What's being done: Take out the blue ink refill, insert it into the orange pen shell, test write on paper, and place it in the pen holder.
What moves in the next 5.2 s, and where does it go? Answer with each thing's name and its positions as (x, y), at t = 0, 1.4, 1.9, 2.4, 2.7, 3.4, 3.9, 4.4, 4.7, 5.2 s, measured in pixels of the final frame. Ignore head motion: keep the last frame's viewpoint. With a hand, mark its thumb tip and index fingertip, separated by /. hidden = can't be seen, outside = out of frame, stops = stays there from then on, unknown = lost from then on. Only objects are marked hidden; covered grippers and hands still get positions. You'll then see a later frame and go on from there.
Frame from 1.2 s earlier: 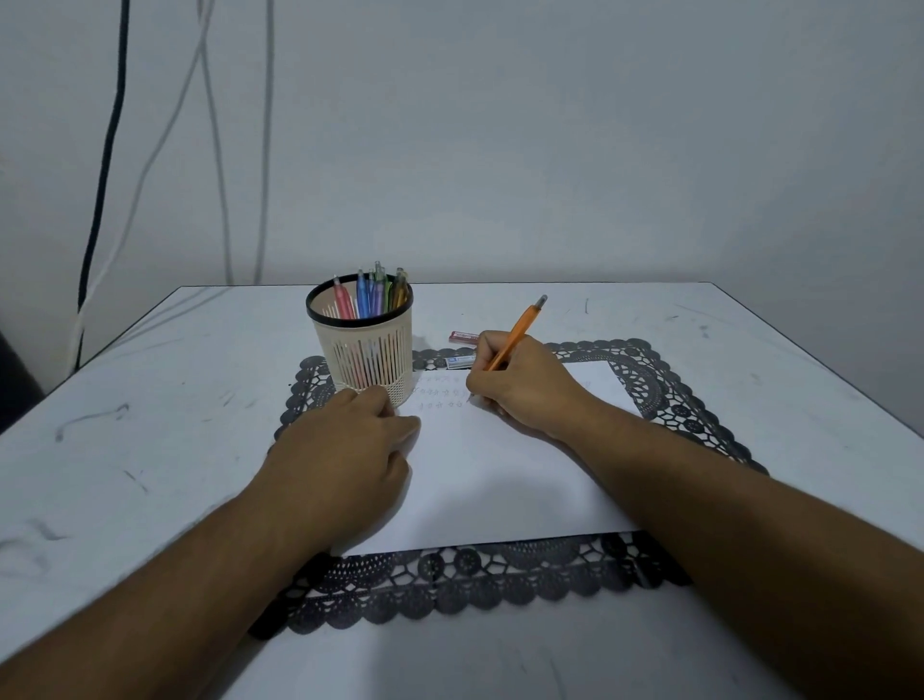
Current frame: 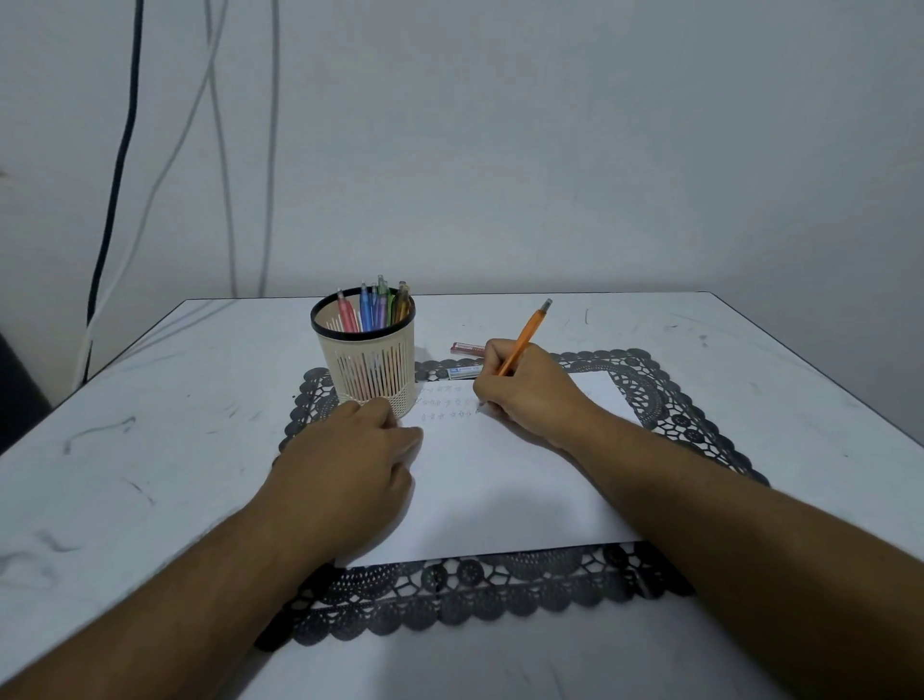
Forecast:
orange pen: (521, 342) (533, 354) (528, 358) (531, 357) (532, 355) (562, 343) (536, 310) (413, 227) (378, 284) (381, 305)
left hand: (405, 449)/(408, 454) (404, 451)/(399, 462) (406, 448)/(412, 452) (406, 450)/(403, 461) (407, 450)/(404, 461) (399, 439)/(400, 456) (354, 388)/(293, 309) (394, 399)/(345, 322) (390, 399)/(345, 328) (360, 360)/(259, 276)
right hand: (483, 390)/(493, 389) (491, 398)/(500, 391) (489, 402)/(499, 392) (489, 402)/(503, 394) (491, 400)/(503, 392) (521, 363)/(515, 360) (525, 312)/(519, 318) (407, 236)/(416, 148) (377, 280)/(367, 255) (470, 291)/(465, 259)

